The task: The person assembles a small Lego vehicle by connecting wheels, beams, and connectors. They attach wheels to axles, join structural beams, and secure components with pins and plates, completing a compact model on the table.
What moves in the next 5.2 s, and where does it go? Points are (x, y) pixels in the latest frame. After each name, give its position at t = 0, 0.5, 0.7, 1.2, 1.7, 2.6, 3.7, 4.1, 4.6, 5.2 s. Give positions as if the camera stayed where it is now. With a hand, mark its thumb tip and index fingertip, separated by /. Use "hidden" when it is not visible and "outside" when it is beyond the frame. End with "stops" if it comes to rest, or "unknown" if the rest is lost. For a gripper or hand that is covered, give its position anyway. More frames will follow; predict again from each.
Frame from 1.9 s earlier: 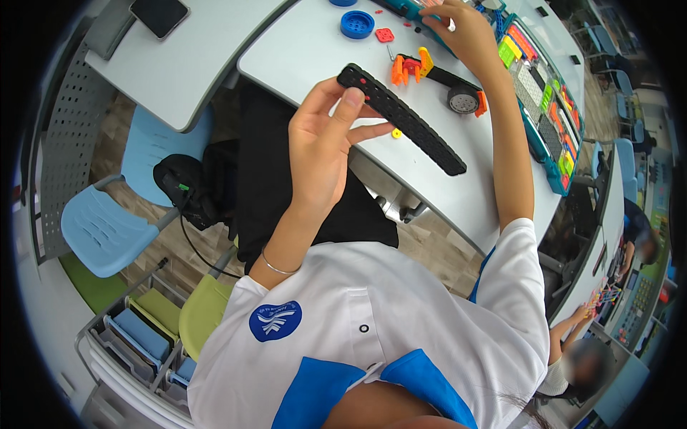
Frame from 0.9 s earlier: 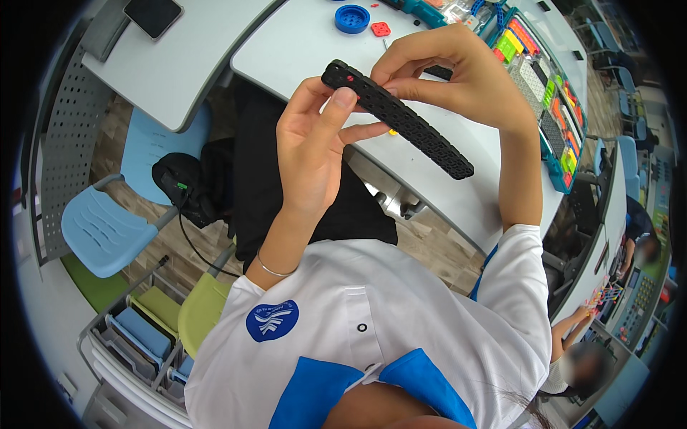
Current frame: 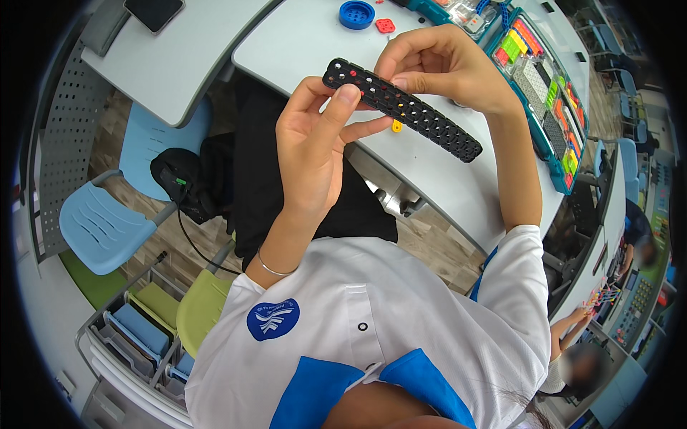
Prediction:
long black perforated beam: (406, 108) (401, 107) (399, 105) (399, 101) (409, 105) (409, 115) (391, 99) (399, 100) (405, 110) (399, 107)
small red pin: hidden hidden hidden (371, 80) (377, 84) (379, 88) (368, 80) (371, 83) (379, 88) (378, 94)
left hand: (346, 89)/(353, 87) (343, 90)/(351, 88) (342, 84)/(347, 91) (339, 82)/(341, 88) (356, 83)/(358, 87) (341, 85)/(355, 88) (326, 81)/(336, 78) (335, 86)/(344, 85) (346, 86)/(356, 87) (340, 90)/(351, 84)
right hand: (394, 86)/(384, 77) (387, 87)/(376, 54) (386, 82)/(376, 50) (418, 10)/(412, 2) (402, 11)/(392, 0) (388, 97)/(378, 79) (387, 78)/(356, 67) (391, 97)/(353, 87) (387, 103)/(364, 91) (386, 87)/(368, 92)

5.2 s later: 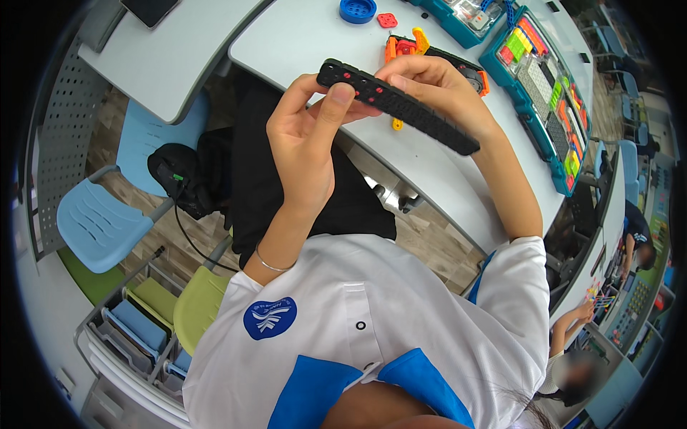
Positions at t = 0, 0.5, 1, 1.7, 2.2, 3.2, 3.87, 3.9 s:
long black perforated beam: (401, 105) (399, 99) (407, 106) (405, 102) (395, 109) (393, 113) stops
red square plate: (386, 20) (386, 20) (398, 9) (361, 71) (409, 22) (408, 27) stops
left hand: (340, 87)/(351, 80) (338, 79)/(349, 78) (348, 90)/(347, 78) (350, 91)/(344, 81) (337, 90)/(336, 70) (347, 93)/(349, 73) stops
right hand: (388, 84)/(369, 89) (411, 12)/(409, 3) (396, 13)/(401, 4) (378, 66)/(372, 63) (422, 17)/(423, 18) (428, 15)/(430, 17) (418, 25)/(414, 23) (418, 25)/(415, 23)

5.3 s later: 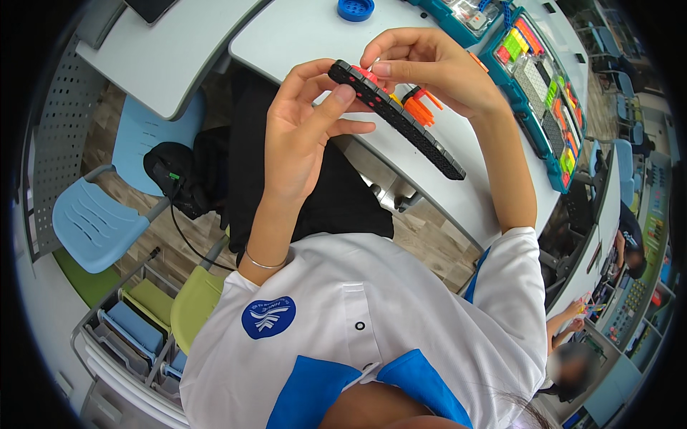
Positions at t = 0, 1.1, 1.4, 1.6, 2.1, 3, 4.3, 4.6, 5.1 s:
long black perforated beam: (399, 118) (401, 117) (404, 113) (407, 117) (404, 101) (386, 90) (393, 100) (348, 94) (365, 96)
red square plate: (364, 74) (368, 74) (367, 74) (372, 75) (359, 69) (359, 69) (361, 80) (293, 54) (311, 60)
short metal axle: (375, 63) (376, 63) (377, 64) hidden hidden hidden (359, 63) (304, 52) (322, 57)
left hand: (343, 88)/(340, 62) (345, 91)/(343, 68) (345, 88)/(345, 69) (351, 92)/(348, 76) (347, 89)/(334, 85) (344, 93)/(331, 83) (344, 99)/(334, 74) (277, 73)/(285, 43) (301, 81)/(308, 51)
right hand: (376, 73)/(364, 68) (378, 71)/(368, 67) (378, 72)/(371, 68) (374, 77)/(363, 74) (378, 72)/(360, 65) (371, 99)/(362, 67) (372, 104)/(367, 70) (414, 64)/(410, 48) (393, 97)/(384, 78)

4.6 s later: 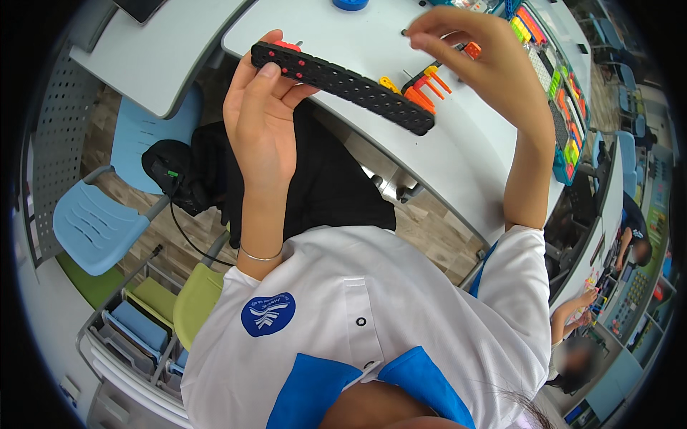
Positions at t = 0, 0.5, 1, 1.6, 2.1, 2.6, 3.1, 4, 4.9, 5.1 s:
long black perforated beam: (346, 85) (363, 87) (393, 97) (388, 94) (391, 95) (386, 87) (463, 40) (454, 82) (405, 77) (404, 78)
red square plate: (288, 46) (307, 51) (358, 79) (352, 75) (355, 71) (346, 66) (425, 20) (413, 74) hidden hidden
yellow angled beam: (389, 85) (390, 76) (393, 64) (382, 68) (383, 65) (374, 60) (453, 15) (425, 59) (396, 51) (396, 51)
beam assembly with wheel and orange connectors: (439, 64) (439, 64) (439, 64) (439, 64) (439, 64) (439, 64) (439, 64) (406, 61) (380, 53) (380, 54)
short metal axle: (298, 43) (317, 48) (363, 52) (356, 50) (356, 49) (344, 48) hidden hidden hidden hidden
left hand: (271, 66)/(279, 35) (296, 73)/(303, 42) (353, 90)/(354, 58) (351, 92)/(347, 57) (356, 92)/(346, 55) (345, 86)/(329, 53) (388, 107)/(354, 51) (384, 79)/(365, 40) (357, 56)/(358, 38) (359, 55)/(358, 40)
right hand: (414, 53)/(409, 37) (393, 87)/(383, 68) (398, 69)/(407, 60) (393, 81)/(396, 63) (395, 76)/(396, 59) (371, 90)/(370, 56) (468, 61)/(467, 29) (453, 89)/(446, 65) (415, 82)/(416, 64) (416, 81)/(416, 63)

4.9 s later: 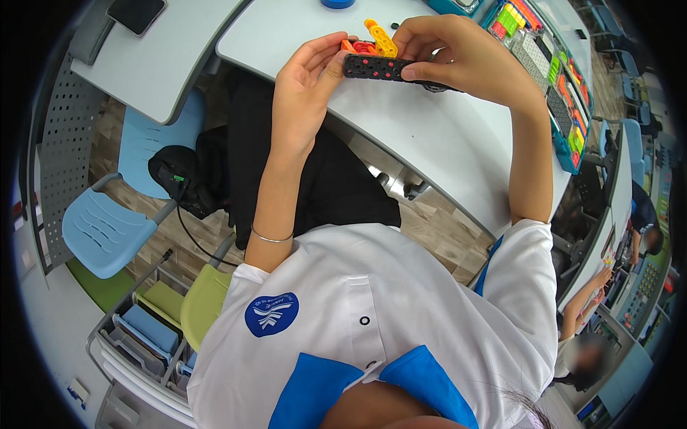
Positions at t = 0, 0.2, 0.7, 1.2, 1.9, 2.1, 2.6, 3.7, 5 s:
long black perforated beam: (395, 70) (395, 71) (396, 68) (395, 60) (404, 65) (420, 112) (423, 129) (395, 117) (365, 96)
red square plate: hidden hidden hidden hidden hidden (388, 117) (401, 148) (354, 99) (352, 102)
yellow angled beam: (384, 44) (384, 45) (385, 42) (382, 37) (388, 32) (405, 93) (422, 129) (373, 80) (377, 84)
beam assembly with wheel and orange connectors: (367, 47) (367, 48) (367, 47) (396, 39) stops
short metal axle: hidden hidden (364, 83) (364, 83) (355, 98) (352, 103) (373, 127) hidden (320, 111)
left hand: (346, 52)/(347, 35) (347, 51)/(347, 37) (355, 55)/(347, 39) (360, 69)/(332, 33) (360, 108)/(360, 100) (343, 102)/(352, 96) (358, 134)/(361, 118) (323, 108)/(328, 78) (311, 107)/(298, 77)
right hand: (405, 74)/(406, 55) (407, 72)/(405, 55) (406, 68)/(404, 50) (411, 62)/(408, 49) (414, 71)/(412, 53) (428, 112)/(418, 87) (442, 129)/(425, 114) (398, 122)/(389, 95) (387, 74)/(374, 61)

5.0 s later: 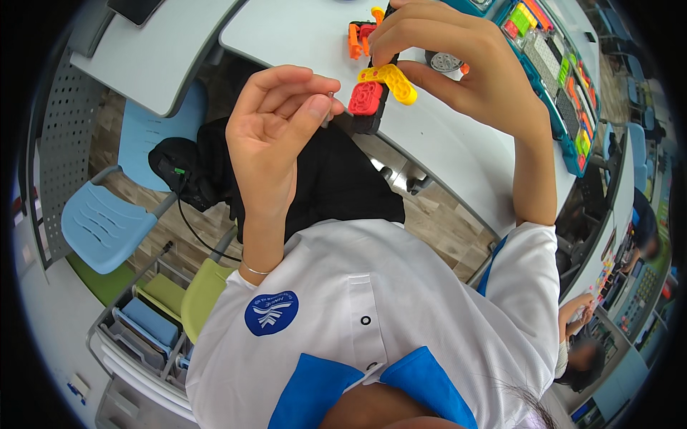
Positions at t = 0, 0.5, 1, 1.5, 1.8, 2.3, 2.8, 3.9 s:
long black perforated beam: (378, 91) (378, 69) (361, 112) (373, 153) (391, 147) (409, 93) (401, 79) (394, 76)
red square plate: (365, 98) (345, 87) (350, 105) (355, 122) (357, 130) (360, 96) (354, 95) (383, 91)
yellow angled beam: (391, 79) (365, 85) (344, 101) (357, 137) (396, 139) (407, 85) (393, 94) (398, 74)
short metal axle: (330, 105) (310, 112) hidden hidden hidden hidden hidden (379, 100)
left hand: (320, 101)/(307, 69) (350, 95)/(356, 91) (343, 111)/(342, 142) (351, 140)/(358, 175) (349, 112)/(366, 143) (349, 90)/(359, 103) (349, 96)/(357, 95) (372, 106)/(360, 99)
right hand: (401, 69)/(390, 55) (389, 73)/(373, 60) (368, 129)/(370, 101) (378, 168)/(367, 140) (401, 151)/(398, 125) (417, 99)/(414, 79) (401, 114)/(398, 81) (390, 106)/(397, 93)

